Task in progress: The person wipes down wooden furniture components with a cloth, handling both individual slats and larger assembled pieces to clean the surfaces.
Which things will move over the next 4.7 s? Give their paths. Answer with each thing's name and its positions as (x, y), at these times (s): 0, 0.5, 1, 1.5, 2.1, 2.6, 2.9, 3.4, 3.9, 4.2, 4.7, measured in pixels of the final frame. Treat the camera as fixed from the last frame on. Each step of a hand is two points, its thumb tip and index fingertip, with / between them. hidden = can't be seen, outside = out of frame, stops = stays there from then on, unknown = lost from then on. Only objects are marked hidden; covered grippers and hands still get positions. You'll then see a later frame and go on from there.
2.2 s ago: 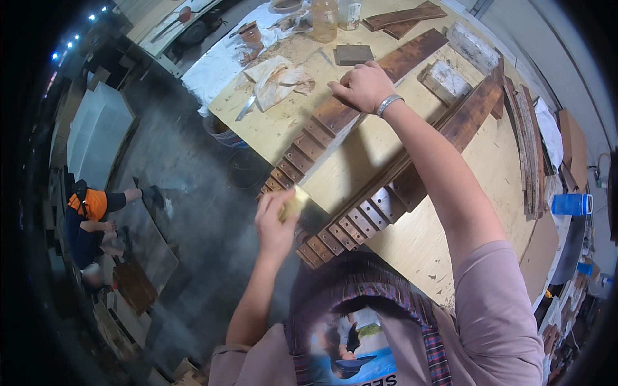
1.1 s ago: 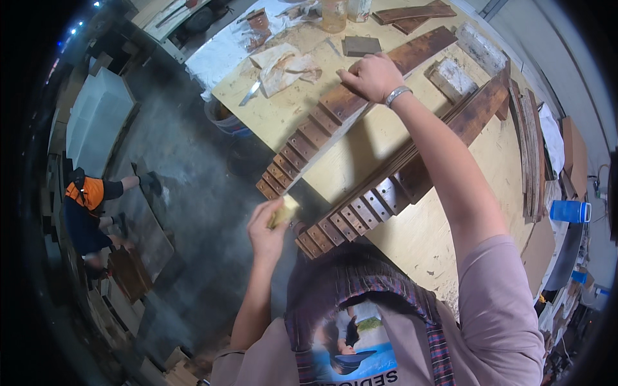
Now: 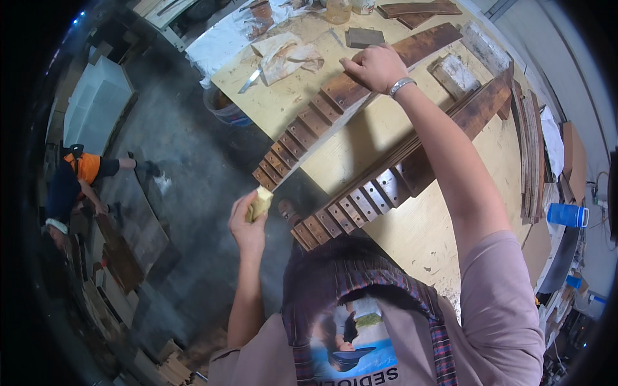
yellow sponge with brown stain: (260, 204) (246, 182) (376, 180) (389, 221) (379, 226) (338, 187) (326, 193) (346, 238) (314, 205) (301, 207) (321, 252)
left hand: (262, 209)/(254, 189) (249, 192)/(241, 170) (369, 194)/(378, 173) (382, 219)/(391, 199) (370, 223)/(375, 203) (351, 211)/(344, 189) (338, 211)/(331, 189) (342, 238)/(338, 219) (322, 221)/(315, 202) (313, 226)/(304, 207) (320, 254)/(311, 238)
right hand: (345, 63)/(362, 75) (363, 60)/(364, 61) (401, 134)/(414, 149) (401, 133)/(410, 148) (394, 133)/(406, 148) (398, 132)/(409, 145) stops

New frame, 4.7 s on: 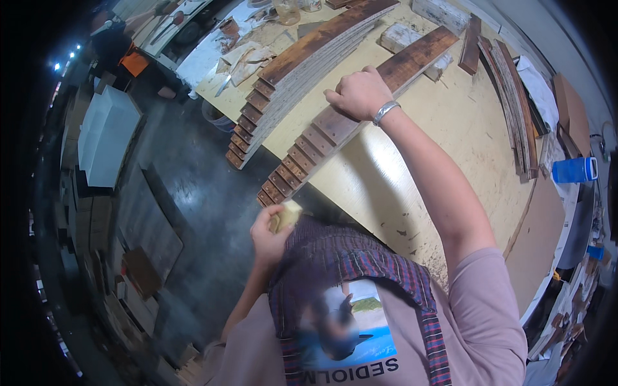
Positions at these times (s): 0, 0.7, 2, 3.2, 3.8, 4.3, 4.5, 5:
yellow sponge with brown stain: (286, 216) (282, 208) (268, 209) (270, 215) (244, 209) (215, 91) (214, 68) (203, 66)
stained white cloth: (245, 60) (245, 60) (245, 60) (245, 60) (245, 60) (245, 60) (245, 60) (257, 24)
left hand: (286, 218)/(275, 202) (281, 211)/(272, 197) (270, 215)/(264, 202) (271, 225)/(263, 213) (250, 215)/(238, 204) (218, 95)/(209, 85) (221, 71)/(214, 61) (251, 34)/(255, 29)
right hand: (331, 92)/(351, 103) (311, 95)/(343, 102) (320, 95)/(351, 102) (323, 95)/(354, 102) (324, 100)/(351, 112) (332, 108)/(352, 115) (334, 114)/(351, 119) (338, 116)/(352, 118)

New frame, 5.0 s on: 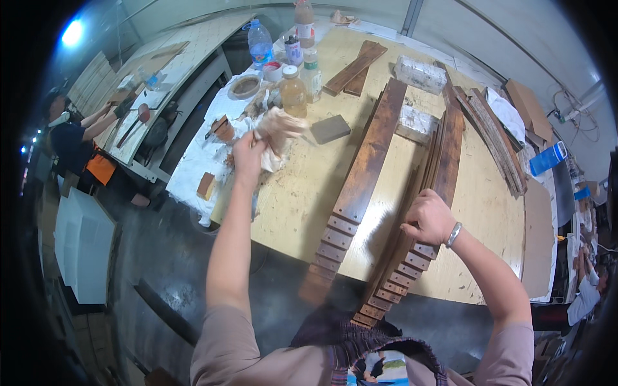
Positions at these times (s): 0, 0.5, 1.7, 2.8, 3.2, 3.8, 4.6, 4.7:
stained white cloth: (278, 133) (355, 246) (404, 288) (400, 315) (394, 293) (432, 313) (436, 296) (438, 295)
left hand: (265, 143)/(266, 135) (331, 243)/(330, 214) (376, 299)/(386, 286) (383, 296)/(377, 299) (387, 266)/(378, 268) (413, 313)/(420, 306) (426, 294)/(436, 286) (425, 291)/(435, 283)
right hand: (406, 228)/(414, 225) (393, 223)/(408, 220) (394, 212)/(403, 213) (397, 211)/(407, 213) (397, 212)/(407, 214) (393, 213)/(402, 210) (398, 211)/(407, 212) (397, 211)/(407, 212)

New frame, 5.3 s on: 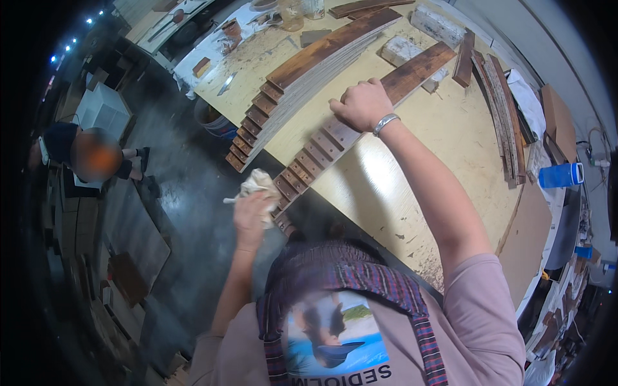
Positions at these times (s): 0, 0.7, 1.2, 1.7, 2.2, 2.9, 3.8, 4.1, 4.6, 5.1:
stained white cloth: (259, 191) (275, 243) (268, 238) (263, 204) (272, 95) (268, 133) (249, 149) (229, 171) (221, 166) (252, 79)
left hand: (260, 210)/(267, 200) (256, 238)/(260, 227) (256, 248)/(260, 234) (246, 215)/(246, 199) (247, 102)/(255, 80) (255, 147)/(261, 140) (243, 170)/(245, 162) (221, 170)/(219, 160) (204, 175)/(204, 162) (294, 108)/(269, 78)
right hand: (337, 103)/(355, 114) (340, 103)/(358, 112) (346, 100)/(366, 109) (327, 53)/(323, 41) (290, 65)/(310, 71) (289, 64)/(306, 68) stops

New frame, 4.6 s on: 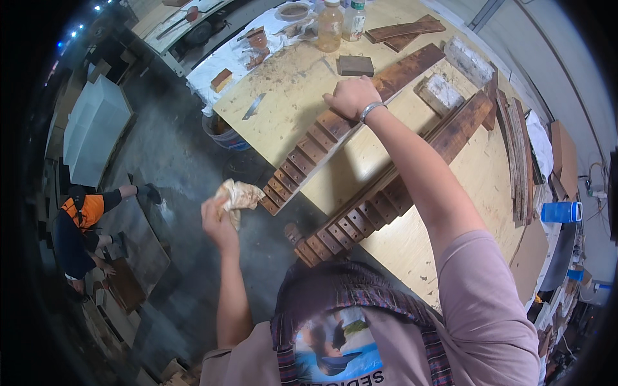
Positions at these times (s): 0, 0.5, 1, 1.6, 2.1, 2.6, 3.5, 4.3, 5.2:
stained white cloth: (240, 197) (280, 105) stops
stack of curved brown wooden slats: (346, 114) (364, 100) (377, 92) (369, 98) (360, 105) (357, 110) (354, 114) (352, 115) (341, 126)
left hand: (227, 213)/(227, 199) (336, 152)/(310, 114) (330, 148)/(313, 115) (316, 172)/(293, 141) (316, 177)/(290, 147) (312, 175)/(291, 153) (304, 185)/(283, 161) (299, 189)/(279, 168) (250, 188)/(248, 178)
right hand: (328, 98)/(343, 102) (326, 98)/(342, 103) (354, 134)/(329, 103) (338, 128)/(327, 117) (330, 137)/(318, 126) (326, 143)/(313, 136) (313, 149)/(303, 144) (314, 159)/(296, 151) (312, 169)/(286, 133)

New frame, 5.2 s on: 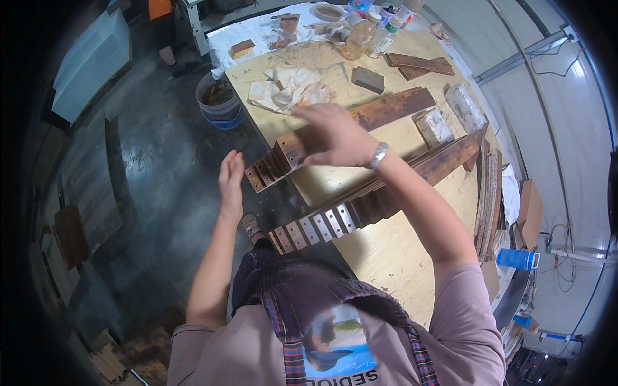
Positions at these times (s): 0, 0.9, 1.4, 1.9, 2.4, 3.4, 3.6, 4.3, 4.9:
stack of curved brown wooden slats: (344, 127) (343, 130) (347, 135) (345, 134) (332, 140) (327, 157) stops
stack of curved brown wooden slats: (391, 193) (391, 193) (391, 193) (391, 193) (391, 193) (391, 193) (400, 185) (384, 192) (366, 206)
left hand: (239, 159)/(237, 151) (248, 156)/(259, 159) (245, 163)/(258, 165) (236, 165)/(252, 165) (226, 165)/(248, 168) (233, 221)/(246, 222) (245, 220)/(267, 232) (242, 217)/(265, 225) (242, 224)/(247, 224)
right hand: (312, 156)/(300, 114) (352, 112)/(360, 79) (439, 90)/(433, 100) (426, 87)/(410, 101) (406, 85)/(392, 104) (467, 118)/(469, 133) (466, 135)/(465, 150) (450, 140)/(437, 149) (434, 140)/(426, 146)

